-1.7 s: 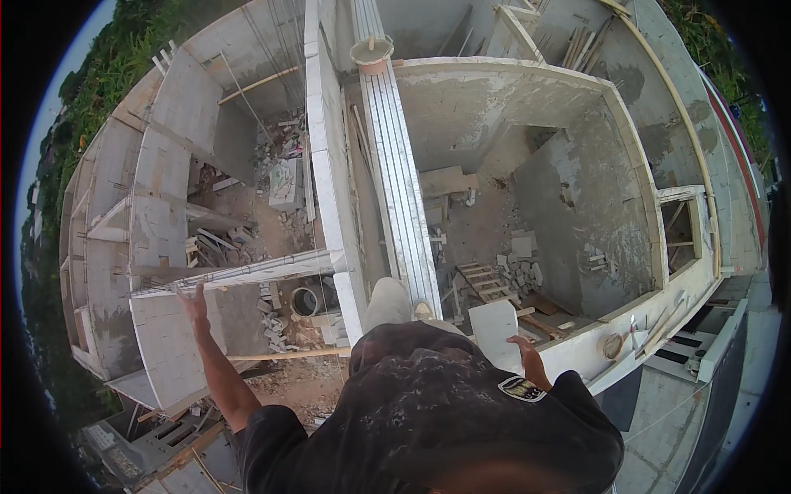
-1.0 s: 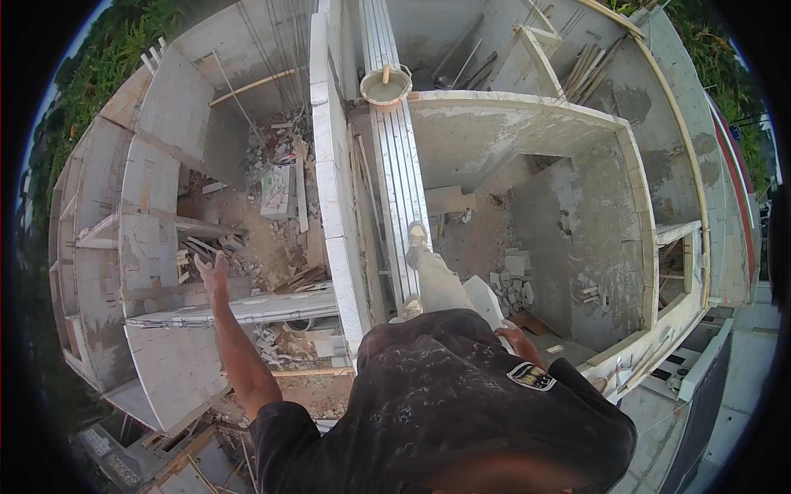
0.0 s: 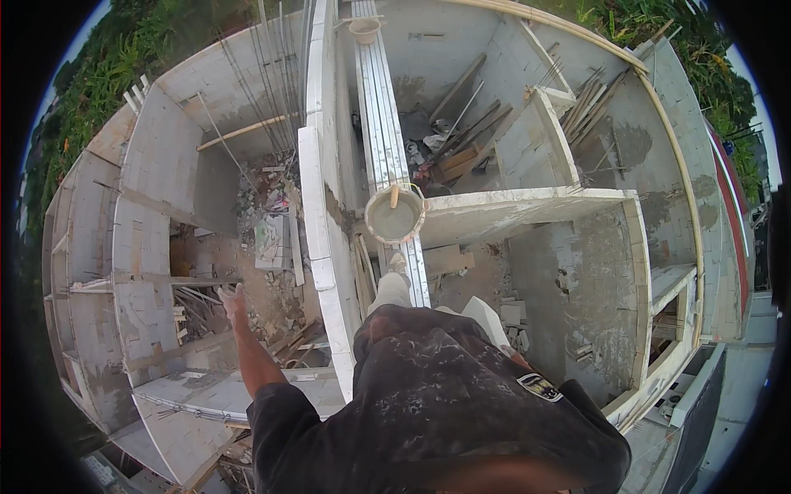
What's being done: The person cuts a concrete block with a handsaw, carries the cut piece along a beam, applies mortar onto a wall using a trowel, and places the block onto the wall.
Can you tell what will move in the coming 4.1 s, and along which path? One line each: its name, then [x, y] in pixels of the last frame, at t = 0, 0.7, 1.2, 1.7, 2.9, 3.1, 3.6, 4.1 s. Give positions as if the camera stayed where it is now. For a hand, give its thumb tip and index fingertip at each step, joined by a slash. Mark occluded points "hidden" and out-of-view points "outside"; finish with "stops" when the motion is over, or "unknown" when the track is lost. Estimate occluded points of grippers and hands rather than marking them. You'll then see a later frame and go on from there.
cut white concrete block: [486, 321] [476, 233] [466, 172] [401, 59] [388, 99] stops
left hand: [242, 279]/[220, 282] [303, 180]/[287, 183] [307, 172]/[304, 186] [308, 186]/[302, 209] [303, 170]/[294, 197] [306, 159]/[296, 186] [305, 158]/[288, 181] [310, 153]/[291, 176]
right hand: [505, 374]/[505, 355] [486, 280]/[484, 263] [470, 171]/[471, 170] [405, 69]/[412, 62] [414, 160]/[424, 151] [416, 180]/[421, 173] [403, 215]/[399, 203] [412, 236]/[415, 234]

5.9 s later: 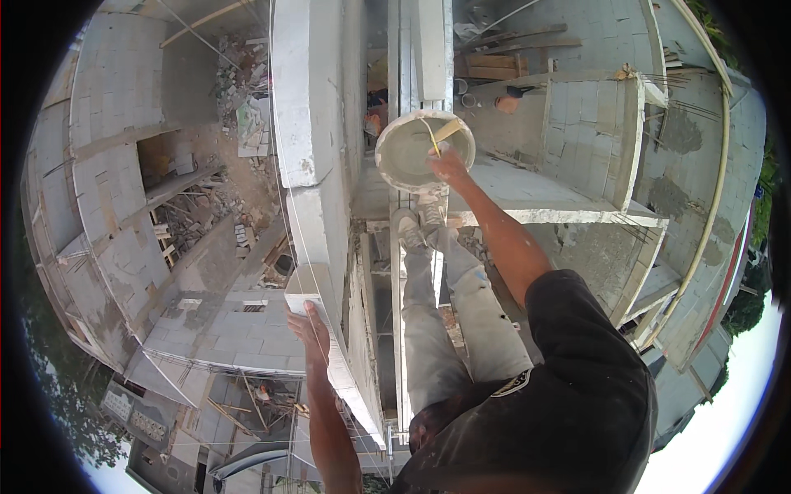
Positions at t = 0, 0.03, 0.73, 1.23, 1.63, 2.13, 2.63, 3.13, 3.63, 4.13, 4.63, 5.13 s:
wooden-handled trowel: [445, 131] [445, 131] [445, 131] [436, 154] [441, 161] [447, 162] [438, 158] [453, 150] [440, 151] [442, 150] stops
left hand: [311, 300]/[287, 301] [310, 301]/[287, 301] [297, 329]/[279, 333] [294, 340]/[274, 346] [295, 335]/[274, 338] [295, 331]/[276, 332] [288, 326]/[276, 328] [267, 300]/[282, 286] [265, 305]/[289, 291] [263, 308]/[288, 295] stops
right hand: [429, 162]/[433, 156] [431, 160]/[434, 154] [418, 175]/[404, 156] [454, 152]/[451, 143] [462, 175]/[462, 163] [449, 185]/[458, 176] [447, 181]/[449, 170] [460, 167]/[461, 166] [448, 163]/[452, 162] [455, 166]/[450, 158] [453, 161]/[448, 156] [453, 169]/[449, 161]

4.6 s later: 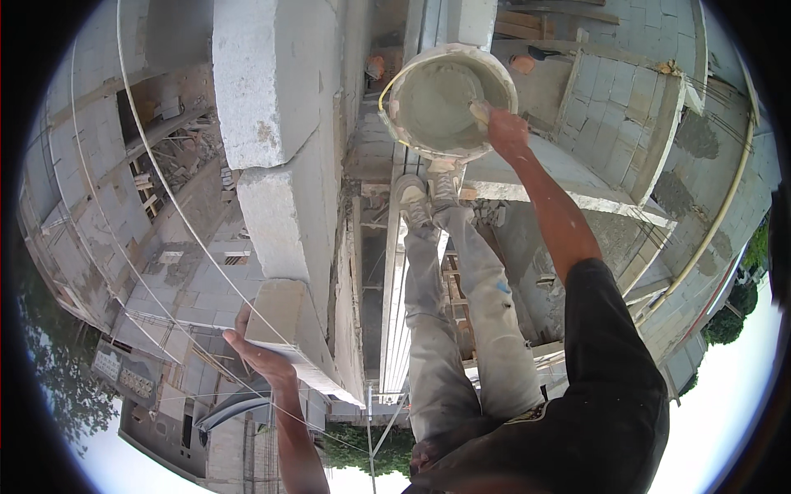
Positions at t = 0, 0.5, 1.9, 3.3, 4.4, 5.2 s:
wooden-handled trowel: [471, 105] [479, 104] [463, 124] [269, 7] [413, 224] [461, 126]
left hand: [224, 331]/[259, 303] [224, 329]/[260, 304] [221, 330]/[258, 303] [251, 299]/[271, 280] [244, 304]/[269, 283] [226, 326]/[258, 301]
right hand: [485, 124]/[478, 116] [484, 134]/[480, 123] [472, 154]/[488, 143] [281, 17]/[285, 39] [400, 231]/[406, 215] [463, 146]/[475, 136]

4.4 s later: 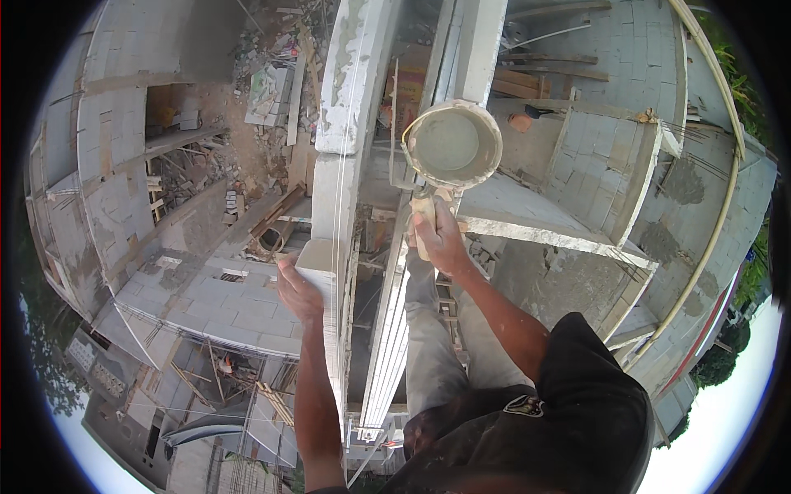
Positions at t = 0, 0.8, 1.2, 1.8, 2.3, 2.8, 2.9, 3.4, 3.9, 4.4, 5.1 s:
wooden-handled trowel: [424, 204] [455, 166] [465, 183] [367, 191] [356, 220] [362, 252] [366, 258] [376, 196] [414, 240] [407, 124] [390, 146]
left hand: [280, 263]/[299, 257] [260, 278]/[287, 270] [264, 274]/[288, 265] [280, 249]/[295, 243] [278, 250]/[292, 245] [276, 249]/[291, 242] [280, 253]/[294, 246] [278, 253]/[295, 247] [280, 255]/[295, 248] [283, 260]/[297, 253] [283, 262]/[297, 256]
right hand: [414, 212]/[416, 208] [456, 182]/[465, 175] [466, 211]/[479, 207] [365, 211]/[363, 206] [354, 235]/[348, 232] [360, 257]/[358, 263] [366, 260]/[366, 264] [414, 219]/[411, 196] [455, 252]/[433, 237] [476, 125]/[438, 115] [440, 181]/[428, 151]

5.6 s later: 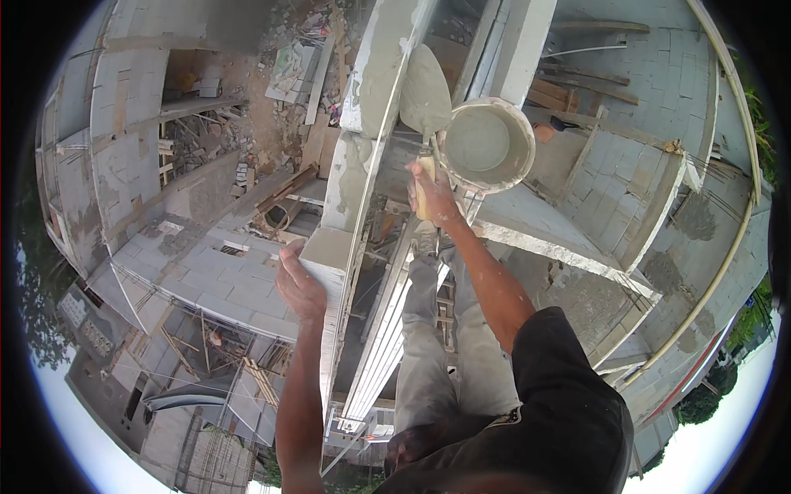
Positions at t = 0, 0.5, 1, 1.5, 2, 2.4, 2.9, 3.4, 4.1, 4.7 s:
wooden-handled trowel: [425, 121] [413, 249] [423, 274] [388, 275] [492, 157] [474, 176] [470, 204] [378, 250] [390, 248] [465, 99]
left hand: [282, 256]/[301, 247] [274, 251]/[295, 242] [275, 250]/[295, 241] [276, 248]/[297, 237] [261, 258]/[288, 248] [257, 265]/[287, 255] [264, 259]/[289, 249] [272, 254]/[296, 245] [279, 251]/[275, 234] [281, 252]/[287, 237]
right hand: [410, 170]/[404, 174] [413, 286]/[419, 263] [449, 303]/[450, 279] [429, 316]/[429, 291] [500, 185]/[503, 177] [487, 198]/[494, 199] [475, 245]/[483, 238] [411, 273]/[408, 255] [426, 284]/[420, 260] [462, 150]/[475, 126]

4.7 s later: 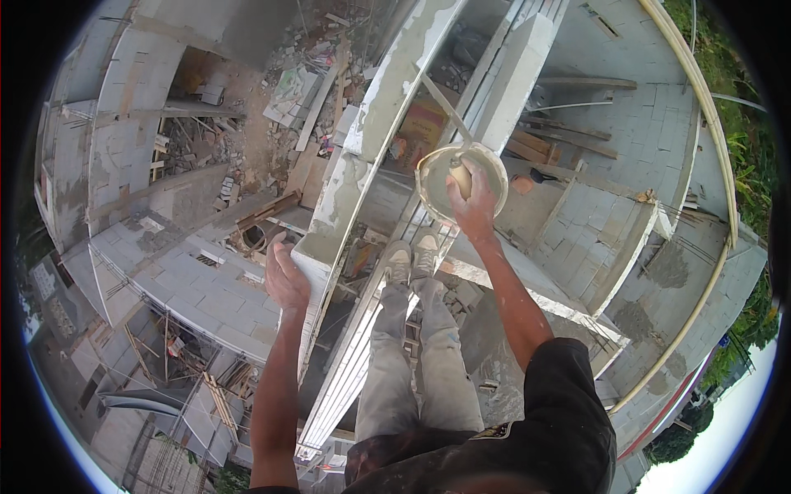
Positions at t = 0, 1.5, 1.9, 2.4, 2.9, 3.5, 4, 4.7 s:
wooden-handled trowel: [460, 136] [408, 158] [464, 109] [401, 228] [388, 227] [489, 189] [457, 207] [405, 195]
left hand: [277, 246]/[283, 235] [284, 251]/[294, 244] [280, 248]/[291, 241] [277, 247]/[288, 239] [277, 246]/[289, 239] [258, 253]/[274, 242] [255, 259]/[272, 250] [272, 248]/[285, 240]
right hand: [451, 179]/[465, 160] [479, 170]/[458, 150] [465, 142]/[469, 143] [421, 267]/[426, 246] [404, 237]/[405, 223] [495, 211]/[498, 209] [469, 222]/[471, 228] [407, 239]/[412, 231]

